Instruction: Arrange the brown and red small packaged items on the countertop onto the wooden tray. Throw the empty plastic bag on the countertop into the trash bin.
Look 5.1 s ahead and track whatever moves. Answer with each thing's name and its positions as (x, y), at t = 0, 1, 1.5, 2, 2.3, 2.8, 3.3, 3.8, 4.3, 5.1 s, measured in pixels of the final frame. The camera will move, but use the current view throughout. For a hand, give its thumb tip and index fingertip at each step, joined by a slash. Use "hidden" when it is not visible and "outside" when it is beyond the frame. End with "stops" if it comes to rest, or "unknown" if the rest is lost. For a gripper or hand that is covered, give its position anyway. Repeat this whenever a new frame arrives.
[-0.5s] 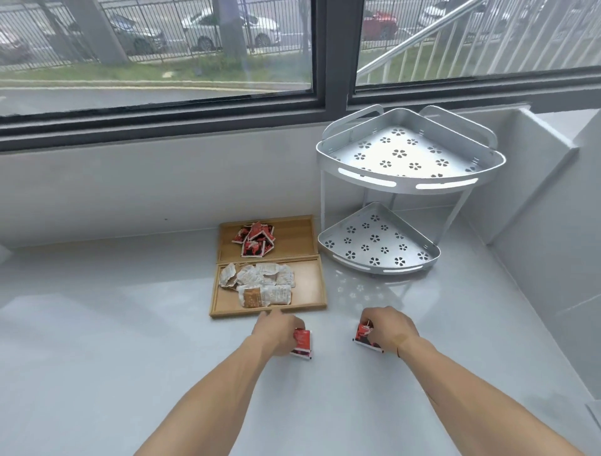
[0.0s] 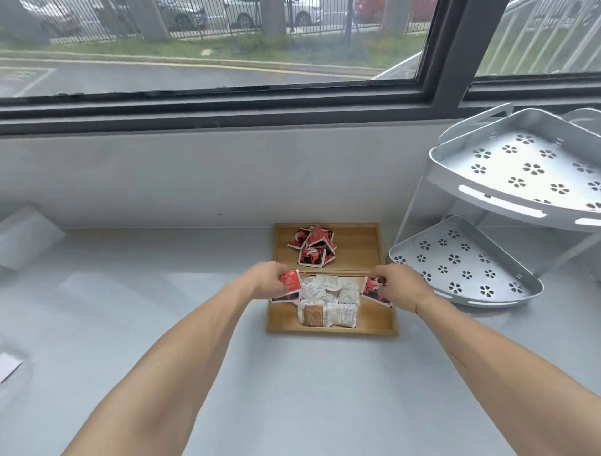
red snack packet: (287, 286) (291, 254) (288, 256) (288, 256) (288, 256) hidden hidden hidden hidden hidden
red and black snack packet: (376, 291) (348, 257) (351, 257) (351, 257) (351, 257) (351, 257) (351, 257) (351, 257) (351, 257) hidden
left hand: (286, 284)/(285, 285) (288, 261)/(294, 240) (311, 311)/(310, 289) (405, 402)/(399, 377) outside outside outside outside outside outside
right hand: (385, 283)/(366, 272) (357, 258)/(353, 250) (395, 319)/(392, 314) (541, 453)/(528, 428) outside outside outside outside outside outside

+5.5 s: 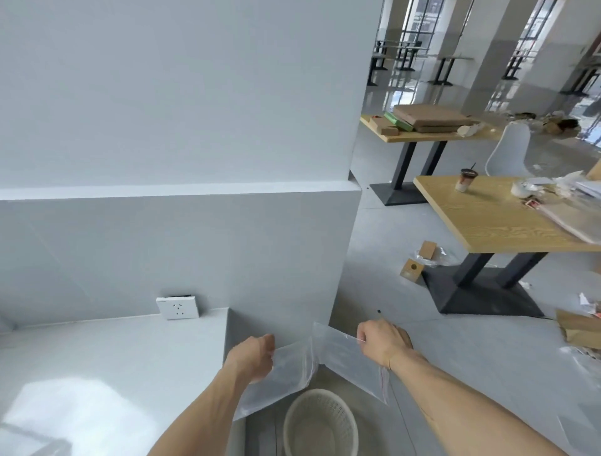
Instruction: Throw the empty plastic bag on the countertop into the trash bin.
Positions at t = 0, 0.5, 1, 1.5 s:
clear plastic zip bag: (277, 377) (316, 406) (320, 452) (311, 455)
clear plastic zip bag: (350, 360) (383, 392) (354, 420) (334, 438)
left hand: (263, 351)/(268, 351) (313, 385)/(318, 385) (314, 424)/(316, 423) (307, 429)/(307, 428)
right hand: (374, 339)/(361, 343) (404, 379)/(392, 381) (371, 413)/(363, 416) (337, 423)/(335, 423)

